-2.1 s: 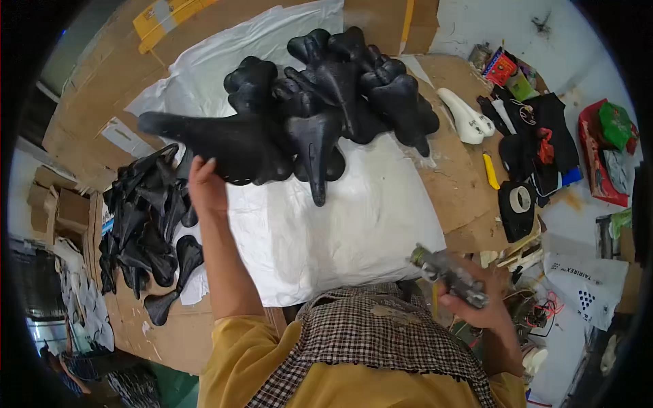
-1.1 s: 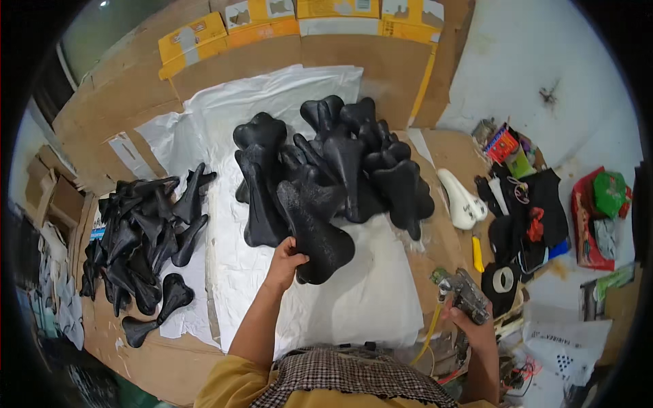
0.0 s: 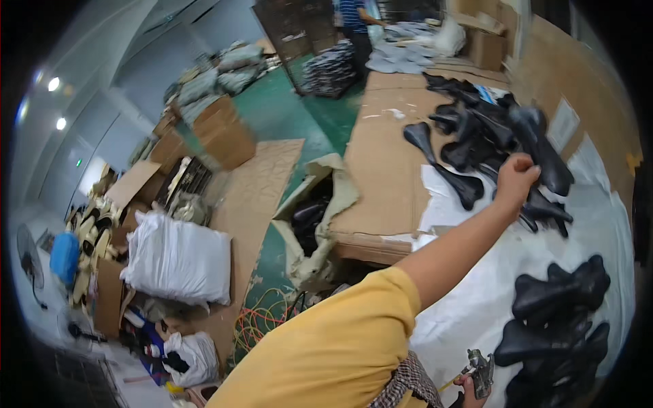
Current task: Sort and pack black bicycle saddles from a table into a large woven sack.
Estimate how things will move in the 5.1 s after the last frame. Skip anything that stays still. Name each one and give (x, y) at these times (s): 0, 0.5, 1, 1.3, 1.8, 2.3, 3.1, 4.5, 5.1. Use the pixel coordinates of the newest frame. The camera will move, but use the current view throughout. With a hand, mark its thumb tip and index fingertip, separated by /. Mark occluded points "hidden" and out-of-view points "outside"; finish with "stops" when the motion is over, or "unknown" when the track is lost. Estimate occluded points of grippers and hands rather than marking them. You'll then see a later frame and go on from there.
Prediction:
metal spray gun: (479, 371) (484, 346) outside outside outside (474, 401) (479, 371) (423, 373) (489, 358)
black bicycle saddle: hidden hidden (535, 341) (535, 341) (534, 353) (536, 213) (555, 275) (577, 305) hidden
left hand: (537, 167)/(531, 156) (492, 145)/(495, 167) (486, 177)/(488, 184) (524, 252)/(526, 250) (519, 338)/(527, 339) (508, 208)/(521, 211) (536, 285)/(539, 287) (542, 332)/(549, 334) (549, 211)/(551, 207)
right hand: (468, 379)/(487, 358) (471, 344)/(487, 331) (411, 407)/outside outside outside (459, 386)/(483, 396) (466, 343)/(487, 374) (415, 355)/(433, 379) (475, 330)/(497, 364)

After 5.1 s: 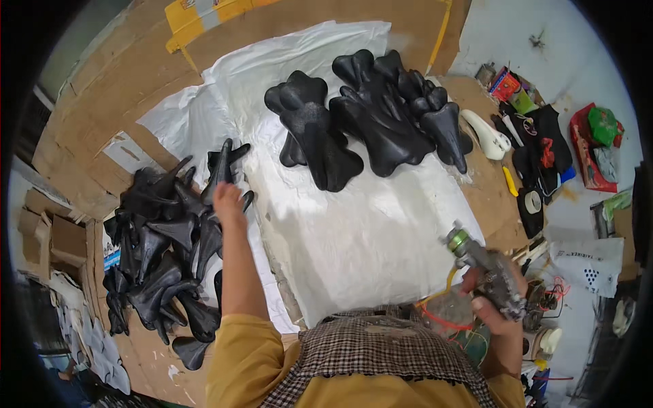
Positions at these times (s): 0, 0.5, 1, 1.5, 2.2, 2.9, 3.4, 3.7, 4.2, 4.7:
metal spray gun: (489, 270) (484, 273) (495, 240) (487, 267) (476, 259) (461, 234) (466, 230) (456, 239) (456, 254) (453, 255)
black bicycle saddle: (332, 160) (332, 160) (332, 160) (332, 160) (332, 160) (192, 120) hidden hidden hidden hidden
black bicycle saddle: (308, 124) (307, 133) (309, 148) (392, 138) hidden hidden hidden hidden hidden hidden
black bicycle saddle: hidden hidden hidden hidden hidden (309, 137) (315, 113) (300, 132) (312, 161) (276, 201)
black bicycle saddle: hidden hidden hidden hidden (363, 132) (363, 132) (363, 132) (354, 150) (328, 124) (328, 124)
left hand: (232, 186)/(225, 181) (280, 128)/(285, 108) (276, 145)/(276, 135) (372, 137)/(372, 130) (285, 166)/(282, 160) (191, 160)/(201, 143) (353, 120)/(363, 119) (338, 156)/(347, 153) (296, 158)/(298, 147) (260, 204)/(268, 189)
right hand: (473, 302)/(483, 251) (472, 297)/(483, 259) (485, 264)/(494, 224) (478, 286)/(484, 256) (468, 287)/(473, 247) (456, 254)/(457, 225) (461, 251)/(462, 221) (452, 263)/(453, 229) (455, 278)/(453, 240) (445, 281)/(445, 246)

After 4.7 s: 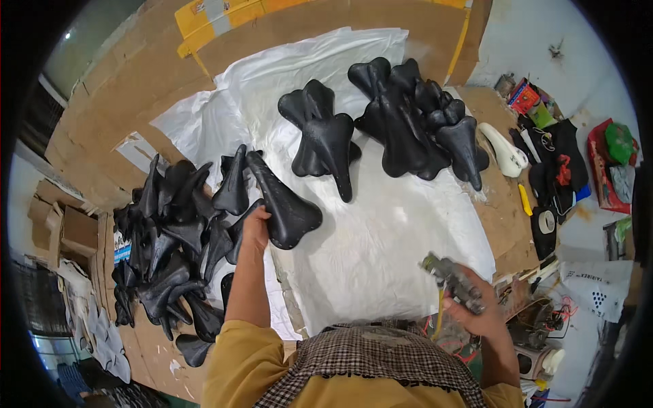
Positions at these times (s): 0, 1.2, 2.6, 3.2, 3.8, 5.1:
metal spray gun: (455, 283) (486, 227) (462, 233) (441, 250) (458, 208) (454, 179)
black bicycle saddle: hidden (322, 147) (339, 111) (194, 171) hidden hidden
black bicycle saddle: hidden hidden hidden (315, 150) (315, 150) (245, 164)
left hand: (267, 215)/(276, 200) (252, 163)/(248, 165) (333, 113)/(330, 109) (180, 189)/(174, 160) (260, 174)/(259, 170) (236, 181)/(236, 167)
right hand: (444, 309)/(448, 273) (474, 253)/(476, 212) (456, 254)/(459, 224) (434, 275)/(436, 234) (441, 235)/(449, 193) (442, 206)/(449, 170)

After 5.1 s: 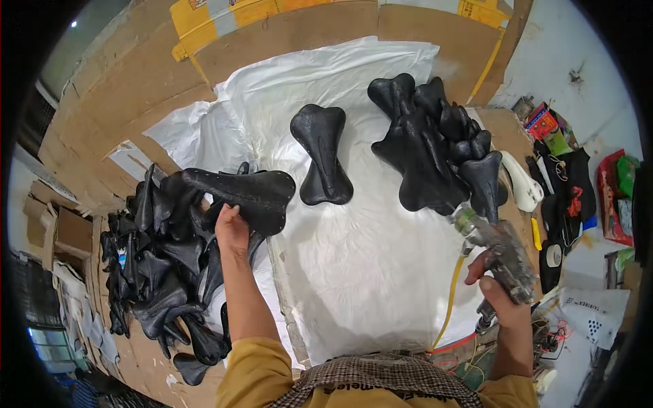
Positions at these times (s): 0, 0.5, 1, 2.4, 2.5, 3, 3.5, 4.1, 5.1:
metal spray gun: (495, 251) (481, 267) (484, 246) (459, 253) (454, 257) (445, 279) (496, 321) (540, 305) (547, 268)
black bicycle saddle: (250, 195) (323, 142) (243, 146) (261, 166) (274, 162) (293, 163) hidden hidden hidden
black bicycle saddle: (326, 177) (326, 177) (326, 177) (296, 195) (306, 192) (296, 204) hidden hidden hidden
black bicycle saddle: hidden hidden (336, 124) (336, 124) (336, 124) (273, 129) hidden hidden hidden
black bicycle saddle: hidden hidden hidden hidden hidden (422, 177) (422, 177) (422, 177) (436, 219)
left hand: (238, 208)/(238, 190) (310, 148)/(310, 146) (225, 167)/(218, 145) (245, 186)/(245, 174) (256, 180)/(257, 168) (276, 174)/(273, 163) (171, 295)/(170, 293) (344, 195)/(336, 186) (418, 217)/(417, 205)
right hand: (478, 282)/(489, 237) (467, 293)/(475, 252) (470, 273)/(475, 236) (449, 275)/(452, 240) (444, 279)/(448, 244) (434, 300)/(439, 266) (484, 340)/(496, 307) (534, 322)/(540, 293) (545, 284)/(544, 260)

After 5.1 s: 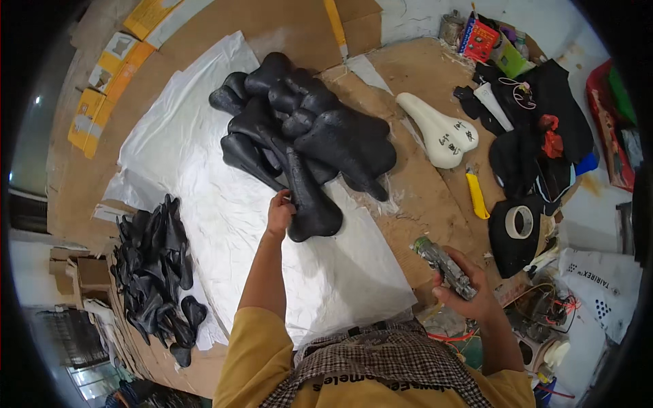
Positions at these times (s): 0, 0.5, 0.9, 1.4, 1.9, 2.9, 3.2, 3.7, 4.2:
metal spray gun: (445, 266) (387, 289) (344, 291) (363, 266) (369, 268) (388, 299) (442, 312) (454, 306) (463, 313)
black bicycle saddle: (310, 204) (254, 265) (226, 255) (242, 163) (269, 191) hidden hidden hidden hidden
black bicycle saddle: hidden (294, 169) (294, 169) (294, 169) (294, 169) (294, 169) (309, 239) (308, 182) (122, 222)
black bicycle saddle: (245, 156) (245, 156) (245, 156) (245, 156) (316, 224) hidden hidden hidden hidden
left hand: (290, 207)/(291, 194) (245, 280)/(243, 264) (214, 268)/(212, 249) (226, 164)/(230, 157) (244, 188)/(257, 173) (234, 259)/(240, 254) (288, 235)/(291, 228) (307, 170)/(310, 154) (134, 237)/(134, 234)
right hand: (436, 293)/(439, 252) (383, 315)/(378, 271) (346, 320)/(337, 271) (341, 299)/(359, 241) (359, 295)/(364, 251) (381, 325)/(392, 281) (424, 333)/(441, 294) (436, 326)/(456, 286) (446, 334)/(466, 292)

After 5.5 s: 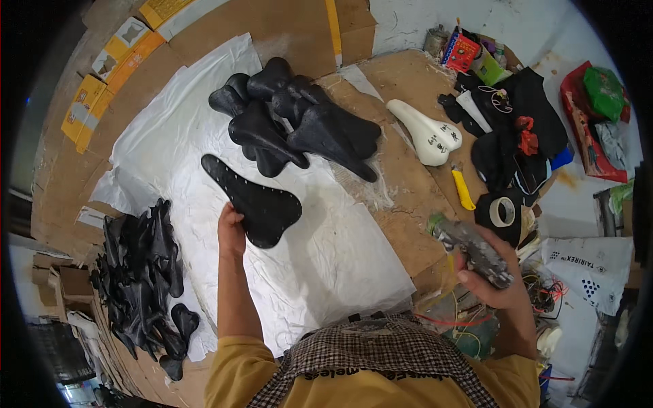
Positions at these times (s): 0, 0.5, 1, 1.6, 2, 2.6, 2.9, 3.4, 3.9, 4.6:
metal spray gun: (472, 249) (495, 212) (478, 235) (452, 250) (444, 251) (437, 256) (434, 259) (463, 246) (475, 230) (475, 214)
black bicycle saddle: (259, 206) (305, 153) (325, 145) (350, 112) (346, 116) (357, 133) (366, 132) (113, 215) hidden hidden
black bicycle saddle: hidden hidden hidden hidden hidden hidden hidden (340, 130) (330, 123) (325, 118)
left hand: (243, 216)/(246, 199) (283, 159)/(287, 147) (289, 154)/(287, 146) (331, 123)/(327, 121) (331, 130)/(327, 128) (343, 144)/(335, 144) (350, 142)/(343, 137) (95, 232)/(98, 230) (300, 132)/(288, 124) (291, 132)/(289, 122)
right hand: (461, 277)/(465, 228) (478, 239)/(482, 195) (467, 256)/(472, 217) (442, 273)/(448, 234) (436, 273)/(439, 236) (428, 278)/(432, 242) (425, 280)/(430, 244) (455, 269)/(460, 230) (467, 255)/(470, 213) (466, 236)/(469, 199)

